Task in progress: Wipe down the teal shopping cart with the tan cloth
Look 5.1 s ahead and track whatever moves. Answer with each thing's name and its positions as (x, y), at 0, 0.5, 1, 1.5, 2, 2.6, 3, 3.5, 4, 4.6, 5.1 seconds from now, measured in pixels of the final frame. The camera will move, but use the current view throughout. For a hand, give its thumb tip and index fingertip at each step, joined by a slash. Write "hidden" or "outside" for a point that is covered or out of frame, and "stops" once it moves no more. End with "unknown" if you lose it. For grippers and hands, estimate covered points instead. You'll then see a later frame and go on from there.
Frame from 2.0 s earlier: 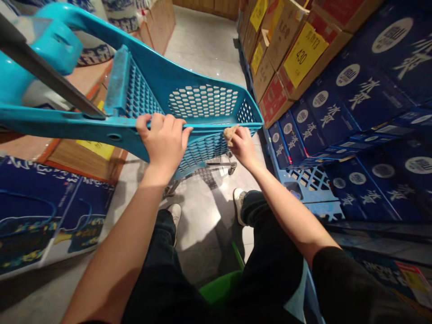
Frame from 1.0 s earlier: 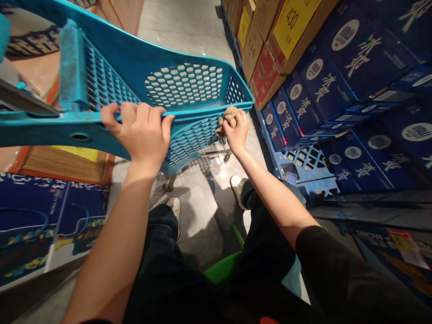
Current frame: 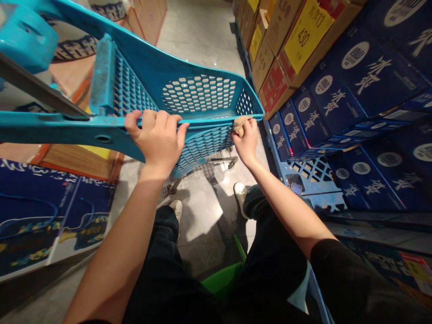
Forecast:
tan cloth: (240, 125) (231, 136) (247, 129) (219, 139) (246, 125) (240, 130) (218, 136) (248, 126) (205, 136) (240, 126) (245, 124)
right hand: (233, 133)/(230, 131) (231, 139)/(230, 143) (240, 134)/(244, 132) (220, 144)/(217, 145) (241, 133)/(240, 133) (246, 132)/(242, 130) (219, 146)/(217, 145) (251, 128)/(248, 127) (215, 141)/(212, 140) (240, 132)/(237, 129) (246, 130)/(243, 129)

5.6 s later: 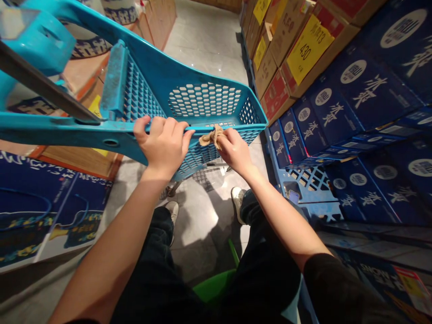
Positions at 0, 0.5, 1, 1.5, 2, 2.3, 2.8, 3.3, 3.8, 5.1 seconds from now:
tan cloth: (212, 137) (257, 130) (238, 134) (244, 130) (256, 128) (213, 140) (259, 131) (231, 142) (255, 133) (261, 133)
right hand: (220, 143)/(216, 142) (256, 136)/(253, 135) (241, 138)/(238, 136) (244, 137)/(243, 136) (254, 132)/(252, 132) (224, 147)/(220, 145) (256, 136)/(255, 136) (229, 147)/(228, 147) (251, 136)/(252, 134) (259, 138)/(259, 138)

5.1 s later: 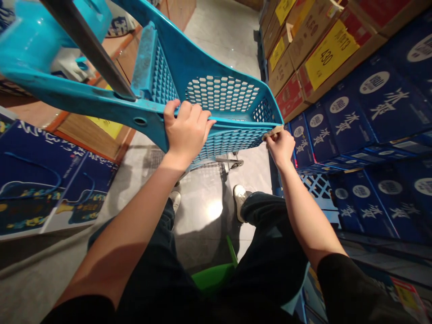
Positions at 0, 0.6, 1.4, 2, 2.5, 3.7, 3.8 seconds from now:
tan cloth: (273, 133) (212, 153) (235, 137) (263, 137) (225, 142) (211, 149) (215, 148)
right hand: (270, 138)/(271, 138) (216, 155)/(213, 155) (233, 147)/(230, 146) (267, 138)/(266, 135) (227, 151)/(223, 149) (214, 159)/(207, 158) (218, 156)/(212, 155)

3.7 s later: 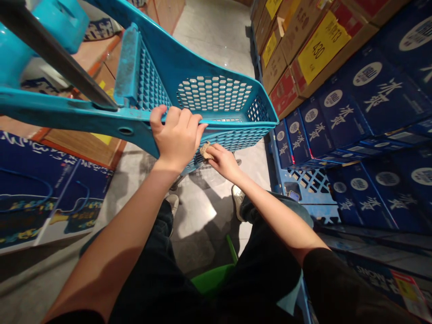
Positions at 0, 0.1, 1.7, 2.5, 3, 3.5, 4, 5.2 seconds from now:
teal shopping cart: (178, 103) (177, 103) (176, 101) (178, 86) (179, 86) (178, 86) stops
tan cloth: (206, 150) (210, 149) (233, 133) (227, 112) (206, 128) (209, 117) (213, 129) (207, 130)
left hand: (202, 127)/(204, 120) (203, 129)/(204, 120) (207, 128)/(208, 109) (206, 99)/(196, 99) (206, 101)/(191, 100) (202, 102)/(193, 99) (201, 103)/(191, 101) (170, 120)/(143, 101)
right hand: (209, 161)/(202, 159) (213, 157)/(207, 156) (231, 143)/(227, 145) (220, 108)/(223, 108) (204, 135)/(201, 135) (204, 131)/(200, 130) (211, 132)/(208, 131) (204, 137)/(204, 137)

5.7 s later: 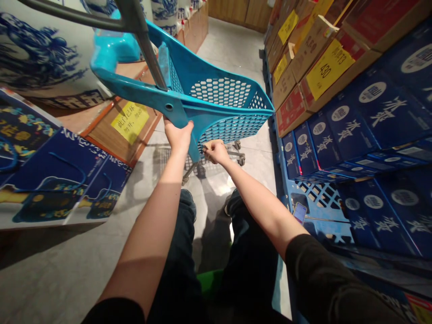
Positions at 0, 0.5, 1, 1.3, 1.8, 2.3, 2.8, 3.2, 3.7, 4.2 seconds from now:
tan cloth: (206, 149) (204, 143) (204, 132) (207, 148) (201, 144) (193, 143) (201, 153) (204, 149) (195, 149) (194, 157)
right hand: (205, 149)/(208, 152) (201, 148)/(202, 152) (195, 138)/(195, 142) (204, 156)/(201, 158) (199, 148)/(197, 151) (195, 131)/(195, 134) (197, 151)/(196, 155) (199, 155)/(198, 157) (198, 141)/(199, 144) (196, 142)/(198, 148)

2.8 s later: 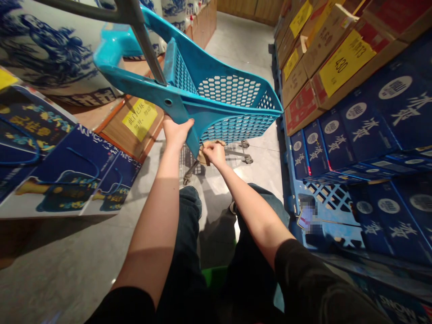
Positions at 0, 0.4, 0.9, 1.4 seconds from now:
right hand: (203, 149)/(202, 152) (205, 152)/(204, 154) (204, 139)/(206, 141) (202, 139)/(204, 145)

